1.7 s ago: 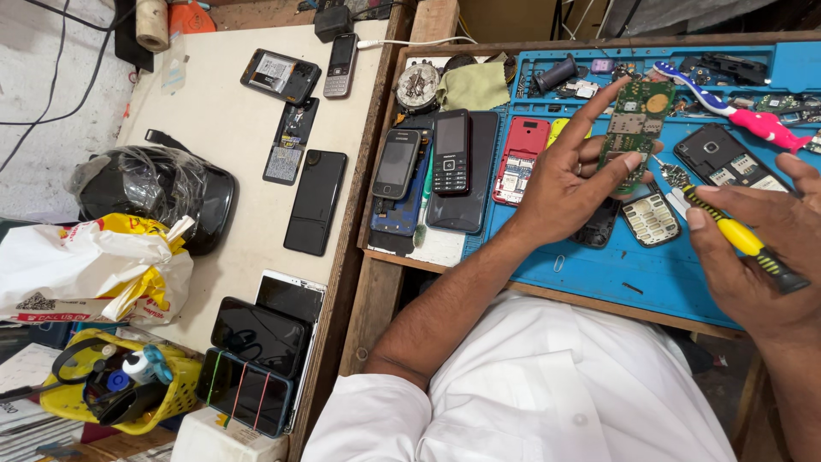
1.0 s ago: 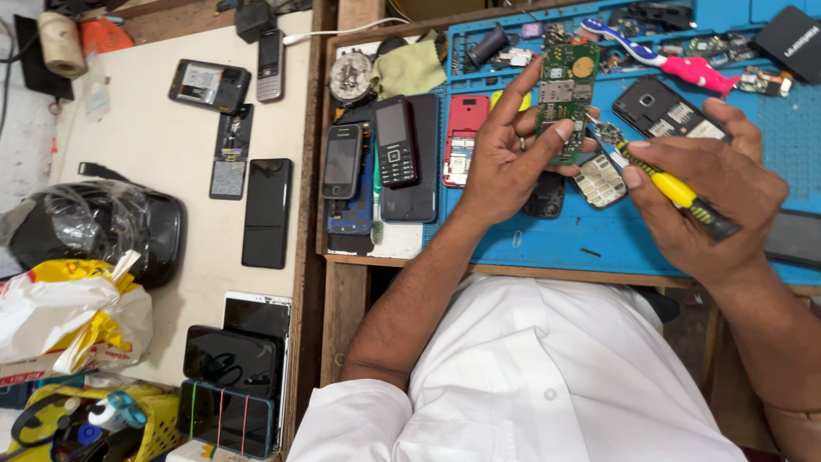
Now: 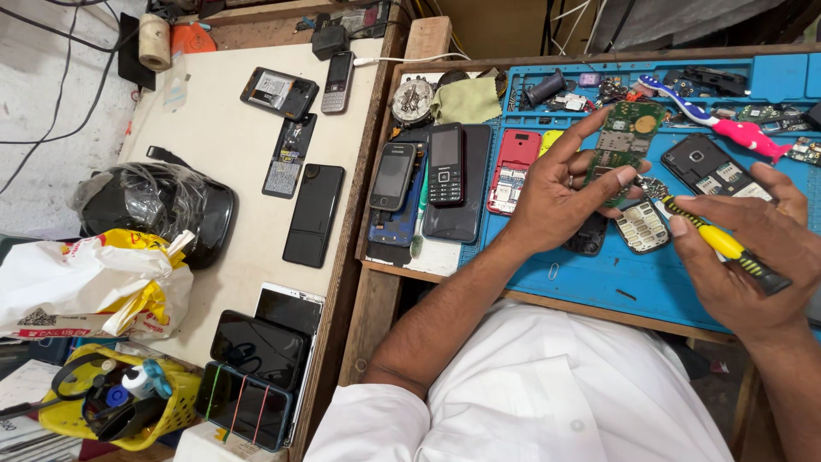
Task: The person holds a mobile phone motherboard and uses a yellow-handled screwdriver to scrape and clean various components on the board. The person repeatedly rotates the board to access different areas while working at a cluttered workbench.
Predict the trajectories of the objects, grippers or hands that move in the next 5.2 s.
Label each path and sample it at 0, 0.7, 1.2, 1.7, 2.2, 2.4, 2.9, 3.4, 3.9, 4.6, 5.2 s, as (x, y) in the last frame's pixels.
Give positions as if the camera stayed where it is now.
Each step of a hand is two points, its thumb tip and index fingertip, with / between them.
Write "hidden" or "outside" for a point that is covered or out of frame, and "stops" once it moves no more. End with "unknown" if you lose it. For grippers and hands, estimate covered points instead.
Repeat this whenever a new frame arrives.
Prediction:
left hand: (621, 177)/(610, 105) (625, 178)/(622, 123) (620, 177)/(617, 122) (622, 176)/(620, 121) (619, 173)/(616, 119) (621, 173)/(620, 126) (620, 171)/(618, 119) (621, 173)/(621, 121) (622, 175)/(620, 120) (629, 183)/(626, 124) (627, 177)/(618, 126)

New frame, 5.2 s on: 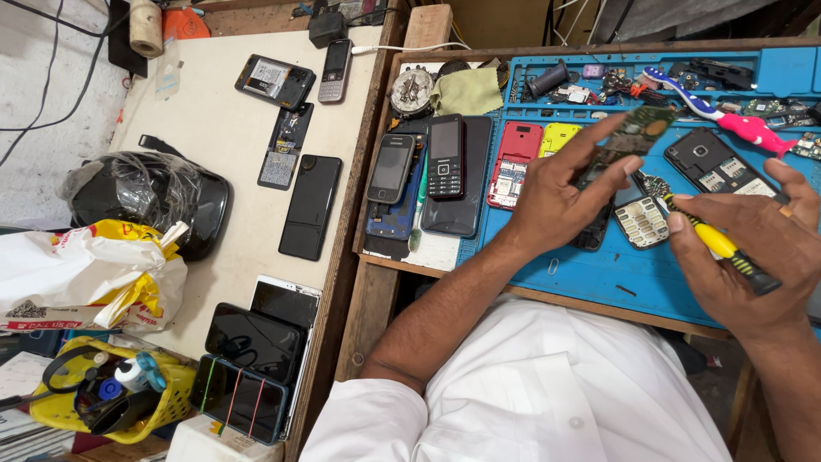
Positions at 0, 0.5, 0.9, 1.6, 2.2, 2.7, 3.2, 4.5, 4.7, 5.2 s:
green phone motherboard: (623, 154) (598, 125) (615, 138) (630, 148) (630, 150) (633, 149) (629, 153) (637, 152) (637, 152) (618, 139)
yellow-handled screwdriver: (707, 234) (710, 234) (714, 232) (720, 228) (720, 230) (726, 229) (707, 234) (684, 231) (683, 233) (686, 238)
left hand: (629, 170)/(622, 118) (583, 132)/(592, 94) (589, 138)/(612, 103) (610, 148)/(630, 121) (609, 153)/(628, 120) (609, 152)/(627, 133) (609, 152)/(619, 130) (620, 149)/(621, 142) (617, 148)/(619, 142) (601, 136)/(599, 133)
right hand: (681, 222)/(684, 217) (680, 222)/(691, 207) (683, 222)/(696, 202) (694, 217)/(704, 202) (692, 219)/(701, 205) (694, 214)/(706, 198) (682, 219)/(689, 205) (673, 219)/(669, 200) (673, 221)/(669, 202) (671, 225)/(669, 208)

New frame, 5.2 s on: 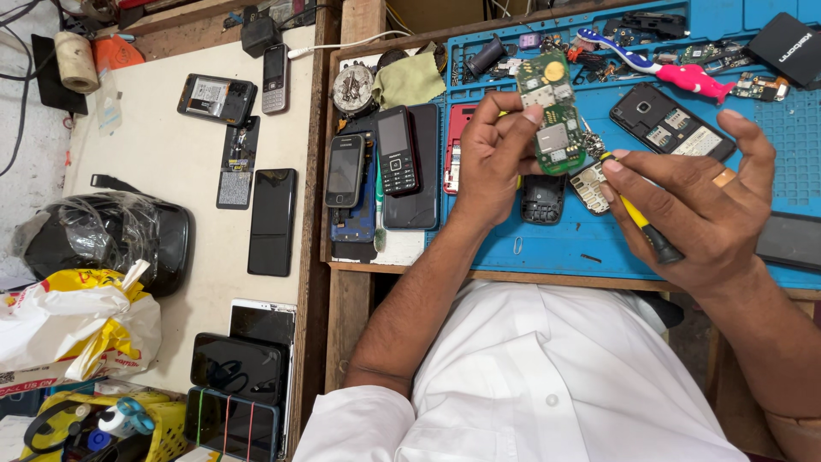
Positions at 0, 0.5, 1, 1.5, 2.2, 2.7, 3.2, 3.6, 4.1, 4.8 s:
green phone motherboard: (550, 112) (567, 121) (568, 122) (575, 129) (565, 131) (519, 123) (470, 104) (477, 99) (484, 105) (558, 124)
yellow-handled screwdriver: (627, 201) (629, 197) (631, 197) (653, 193) (741, 153) (612, 193) (560, 222) (567, 240) stops
phone front housing with keypad: (590, 181) (590, 181) (590, 181) (590, 181) (590, 181) (590, 181) (572, 165) (579, 166) (605, 163) (609, 164)
left hand: (533, 111)/(533, 108) (547, 122)/(548, 116) (549, 124)/(549, 116) (560, 133)/(559, 123) (555, 127)/(557, 108) (531, 110)/(520, 92) (472, 94)/(464, 77) (474, 90)/(467, 64) (469, 96)/(481, 72) (504, 114)/(551, 67)
right hand: (613, 190)/(605, 175) (612, 187)/(605, 171) (616, 187)/(607, 170) (627, 182)/(627, 166) (696, 151)/(697, 145) (599, 209)/(633, 203) (567, 233)/(594, 209) (577, 203)/(597, 168) (598, 192)/(625, 161) (567, 196)/(592, 132)

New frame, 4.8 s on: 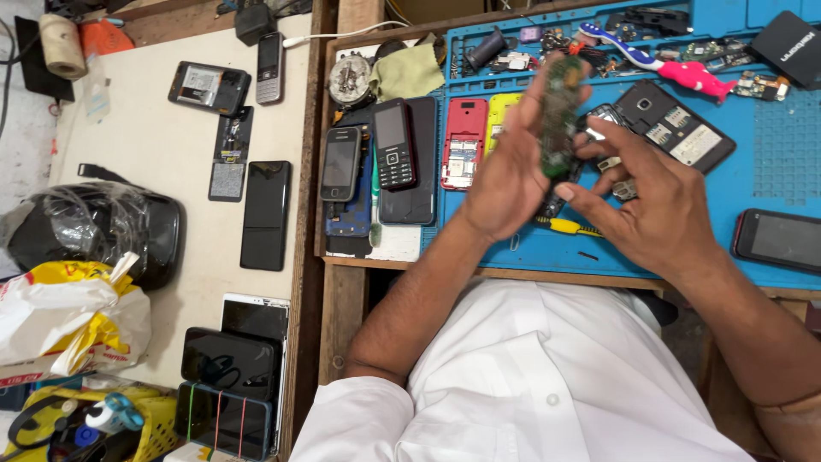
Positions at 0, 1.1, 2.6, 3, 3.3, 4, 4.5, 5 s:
green phone motherboard: (559, 118) (596, 125) (740, 81) (722, 75) (646, 104) (537, 112) (515, 108) (514, 109)
yellow-handled screwdriver: (575, 228) (575, 228) (575, 228) (575, 228) (575, 228) (575, 228) (555, 251) (583, 192)
black phone inner housing: (557, 195) (557, 195) (551, 165) (528, 141) (513, 195) stops
left hand: (505, 106)/(553, 59) (562, 129)/(573, 113) (589, 215)/(588, 194) (550, 169)/(570, 137) (586, 171)/(588, 122) (527, 131)/(535, 112) (510, 122)/(515, 118) (508, 127)/(510, 96)
right hand: (567, 191)/(594, 126) (628, 159)/(593, 148) (733, 124)/(714, 106) (710, 129)/(698, 110) (632, 168)/(651, 123) (575, 206)/(581, 161) (574, 262)/(575, 240) (600, 215)/(604, 184)

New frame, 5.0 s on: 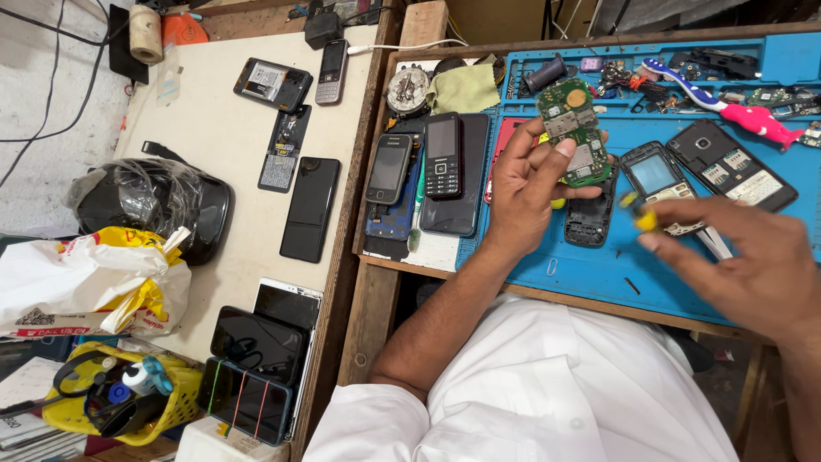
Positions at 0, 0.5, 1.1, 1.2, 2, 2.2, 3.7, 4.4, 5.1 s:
green phone motherboard: (573, 131) (608, 155) (639, 169) (643, 175) (637, 190) stops
yellow-handled screwdriver: (644, 218) (790, 157) (785, 164) (776, 169) (754, 184) (739, 187) (723, 183) (718, 186) (716, 188)
left hand: (566, 148)/(570, 118) (602, 168)/(601, 122) (653, 209)/(657, 170) (659, 214)/(659, 174) (648, 210)/(654, 189) (647, 212)/(652, 199) (640, 204)/(647, 195) (643, 217)/(644, 195) (645, 219)/(648, 201)
right hand: (651, 245)/(658, 214) (762, 175)/(801, 133) (752, 178)/outside (747, 183)/outside (717, 188)/(721, 177) (706, 199)/(730, 168) (705, 197)/(788, 141) (704, 197)/(783, 142) (700, 198)/(774, 144)

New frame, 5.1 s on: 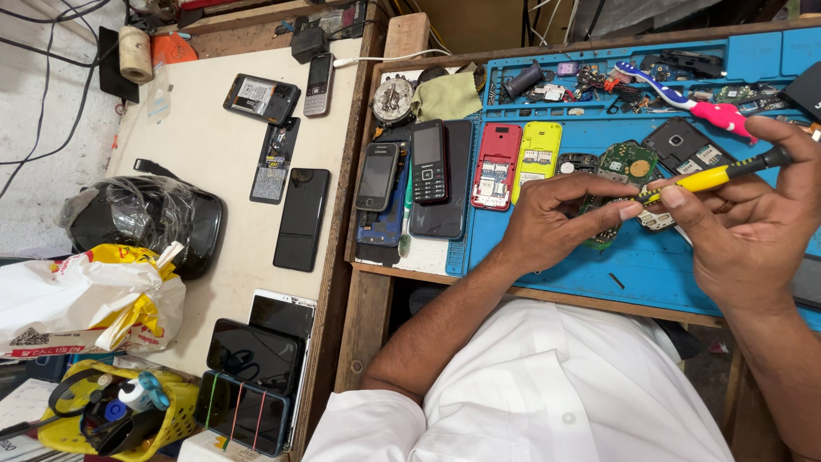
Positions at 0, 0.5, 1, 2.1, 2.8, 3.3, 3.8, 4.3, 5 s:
green phone motherboard: (616, 193) (617, 190) (615, 192) (634, 196) (616, 193) (593, 167) (589, 165) stops
yellow-handled screwdriver: (694, 182) (719, 169) (717, 171) (739, 161) (784, 165) (743, 191) (683, 211) (682, 216) (669, 229)
left hand: (626, 215)/(628, 198) (631, 225)/(632, 191) (626, 219)/(628, 188) (639, 222)/(641, 194) (634, 219)/(630, 193) (584, 168)/(570, 119) (558, 163)/(577, 136) (557, 161)/(571, 136) (556, 158)/(566, 137)
right hand: (678, 193)/(745, 138) (700, 174)/(763, 133) (700, 175)/(757, 137) (716, 160)/(725, 174) (769, 165)/(774, 176) (721, 193)/(740, 179) (673, 221)/(677, 204) (672, 226)/(673, 210) (647, 227)/(652, 217)

